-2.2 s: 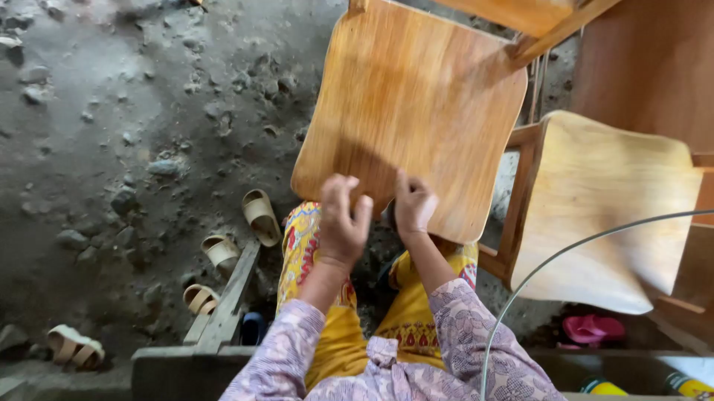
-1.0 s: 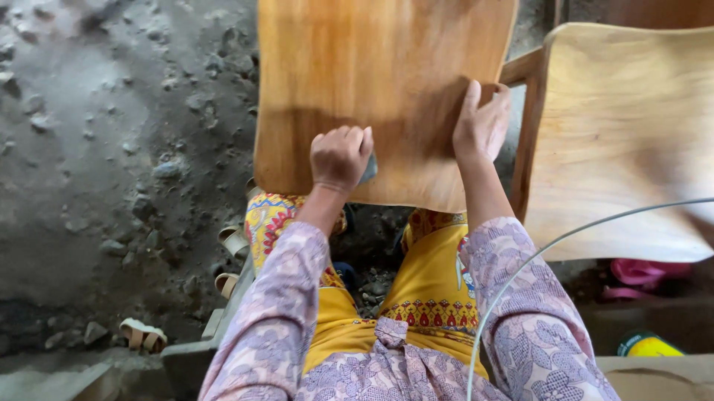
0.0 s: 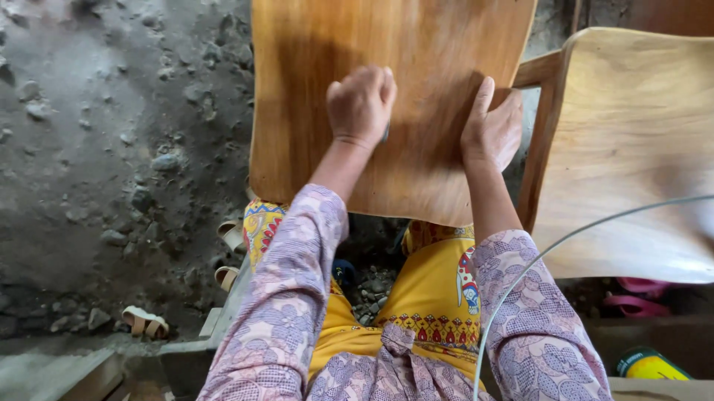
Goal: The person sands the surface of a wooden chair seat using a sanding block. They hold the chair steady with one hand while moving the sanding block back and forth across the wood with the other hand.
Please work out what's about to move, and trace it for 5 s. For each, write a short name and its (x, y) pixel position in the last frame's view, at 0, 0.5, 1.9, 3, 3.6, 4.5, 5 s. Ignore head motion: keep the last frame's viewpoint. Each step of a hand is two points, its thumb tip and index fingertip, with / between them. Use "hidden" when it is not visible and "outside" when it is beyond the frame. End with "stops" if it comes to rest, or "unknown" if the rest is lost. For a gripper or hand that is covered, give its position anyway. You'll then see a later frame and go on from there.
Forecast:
small gray sanding block: (383, 131) (313, 136) (313, 173) (308, 144) (303, 28) (315, 70) (325, 172)
left hand: (387, 71)/(378, 91) (374, 126)/(364, 127) (368, 151)/(369, 158) (363, 116)/(364, 122) outside (368, 33)/(369, 37) (381, 148)/(381, 163)

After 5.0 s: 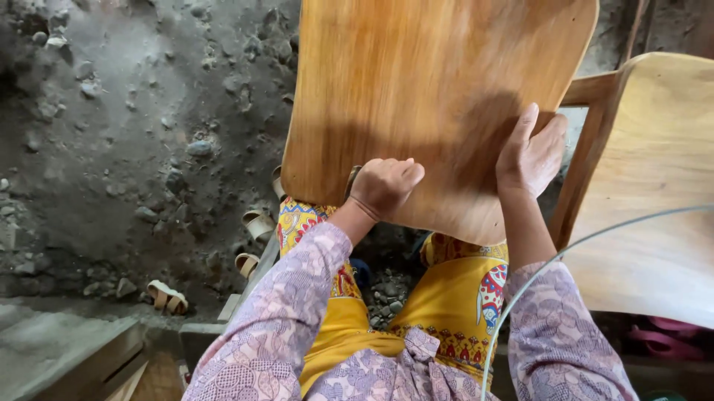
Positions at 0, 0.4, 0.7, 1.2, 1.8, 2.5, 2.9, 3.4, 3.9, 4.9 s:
orange-brown wooden chair: (433, 106) (434, 109) (432, 107) (435, 107) (431, 91) (432, 107) (430, 105) (432, 101) (428, 98) (435, 92)
small gray sanding block: (355, 180) (367, 84) (368, 77) (351, 146) outside (359, 153) (369, 63) (369, 168) (384, 48) (390, 36)
left hand: (413, 162)/(412, 177) (426, 54)/(432, 46) (423, 50)/(436, 29) (405, 126)/(411, 124) outside (420, 130)/(417, 142) (426, 22)/(437, 14) (428, 147)/(428, 155) (439, 15)/(448, 17) (455, 16)/(452, 21)

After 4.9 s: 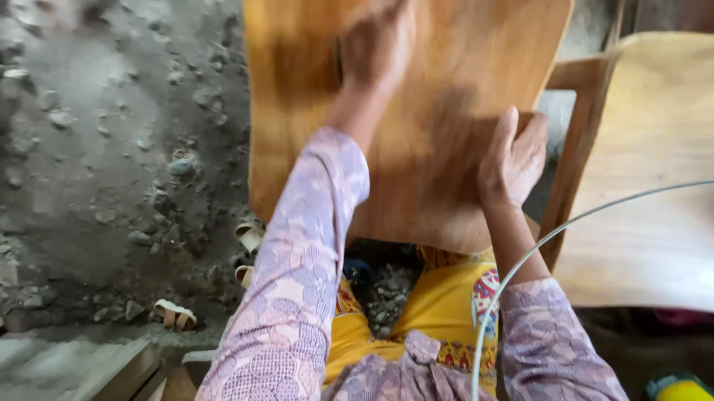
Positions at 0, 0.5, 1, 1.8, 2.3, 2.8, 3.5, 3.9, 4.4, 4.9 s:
small gray sanding block: (343, 58) (338, 49) (303, 173) (310, 123) (321, 105) (332, 4) (271, 164) (238, 248) (267, 237) (265, 242)
left hand: (409, 30)/(407, 35) (394, 16)/outside (364, 144)/(358, 156) (369, 98)/(373, 85) (382, 76)/(386, 81) outside (302, 170)/(302, 183) (280, 184)/(258, 182) (265, 183)/(264, 197) (265, 186)/(266, 201)
right hand: (508, 126)/(526, 122) (508, 117)/(517, 130) (504, 116)/(518, 125) (510, 114)/(517, 131) (504, 118)/(513, 133) (505, 116)/(510, 135) (451, 180)/(510, 163) (457, 249)/(507, 237) (459, 251)/(468, 250) (451, 239)/(454, 239)

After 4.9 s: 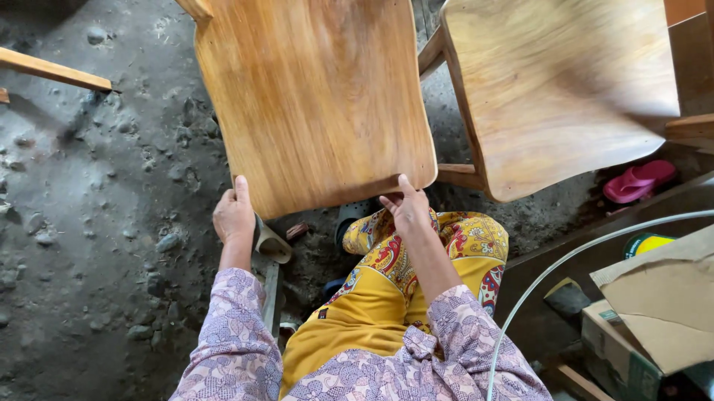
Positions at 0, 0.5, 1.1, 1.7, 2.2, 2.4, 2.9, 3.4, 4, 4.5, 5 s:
orange-brown wooden chair: (317, 91) (327, 107) (325, 106) (325, 106) (326, 99) (328, 95) (327, 92) (327, 89) (329, 87) (330, 95) (331, 107)
small gray sanding block: (254, 232) (280, 252) (317, 242) (321, 224) (297, 205) (288, 187) (277, 174) (242, 75) (255, 117) (256, 119) (271, 205)
left hand: (240, 179)/(246, 199) (270, 201)/(269, 216) (288, 188)/(292, 188) (318, 208)/(320, 208) (301, 210)/(296, 192) (295, 187)/(289, 170) (286, 178)/(277, 159) (258, 90)/(242, 70) (260, 127)/(251, 105) (264, 129)/(248, 106) (281, 215)/(273, 199)
right hand: (403, 175)/(409, 181) (425, 174)/(428, 177) (314, 260)/(315, 237) (340, 218)/(335, 214) (373, 137)/(383, 117) (372, 137)/(379, 113) (375, 140)/(381, 115) (373, 138)/(380, 113) (373, 137)/(381, 112) (372, 138)/(379, 113) (375, 161)/(383, 130)

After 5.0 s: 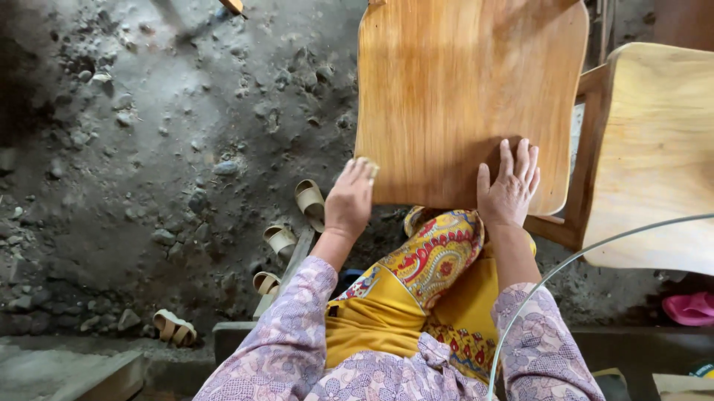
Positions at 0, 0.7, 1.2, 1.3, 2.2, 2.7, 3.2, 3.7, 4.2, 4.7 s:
orange-brown wooden chair: (466, 100) (466, 103) (468, 108) (466, 109) (461, 102) (460, 80) (455, 67) (447, 66) stops
small gray sanding block: (364, 169) (243, 234) (203, 253) (212, 250) (445, 174) (428, 165) (422, 89) (430, 40) (418, 94) (426, 147)
left hand: (368, 182)/(369, 165) (248, 240)/(242, 232) (202, 262)/(200, 254) (211, 259)/(210, 252) (398, 168)/(393, 159) (371, 111)/(360, 109) (363, 106)/(363, 115) (358, 107)/(363, 120) stops
right hand: (482, 169)/(505, 143) (467, 197)/(496, 171) (467, 195)/(496, 169) (468, 195)/(496, 169) (449, 171)/(448, 159) (412, 182)/(415, 160) (409, 109)/(409, 88) (421, 61)/(418, 39) (404, 109)/(405, 87) (422, 164)/(417, 147)

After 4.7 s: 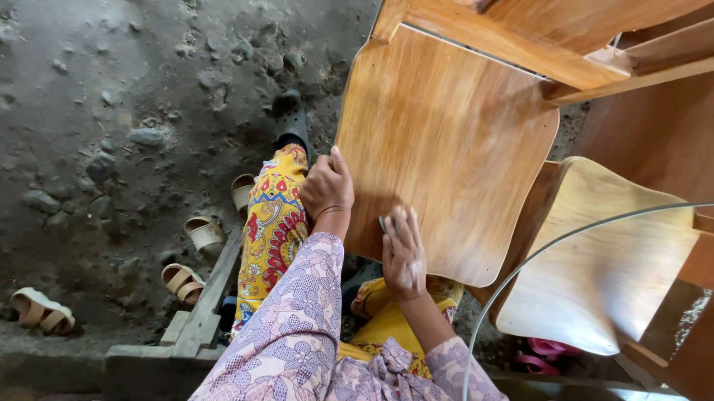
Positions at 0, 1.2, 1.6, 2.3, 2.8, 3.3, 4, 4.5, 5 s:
orange-brown wooden chair: (441, 154) (429, 147) (431, 149) (431, 148) (429, 149) (427, 150) (426, 147) (422, 148) (428, 149)
small gray sanding block: (395, 221) (397, 155) (437, 44) (408, 71) (388, 132) (409, 36) (406, 62) (403, 129) (440, 61)
right hand: (387, 237)/(386, 217) (391, 166)/(390, 150) (427, 58)/(428, 39) (405, 86)/(403, 66) (380, 144)/(381, 124) (403, 53)/(401, 43) (400, 79)/(403, 54) (388, 144)/(396, 118) (429, 79)/(434, 57)

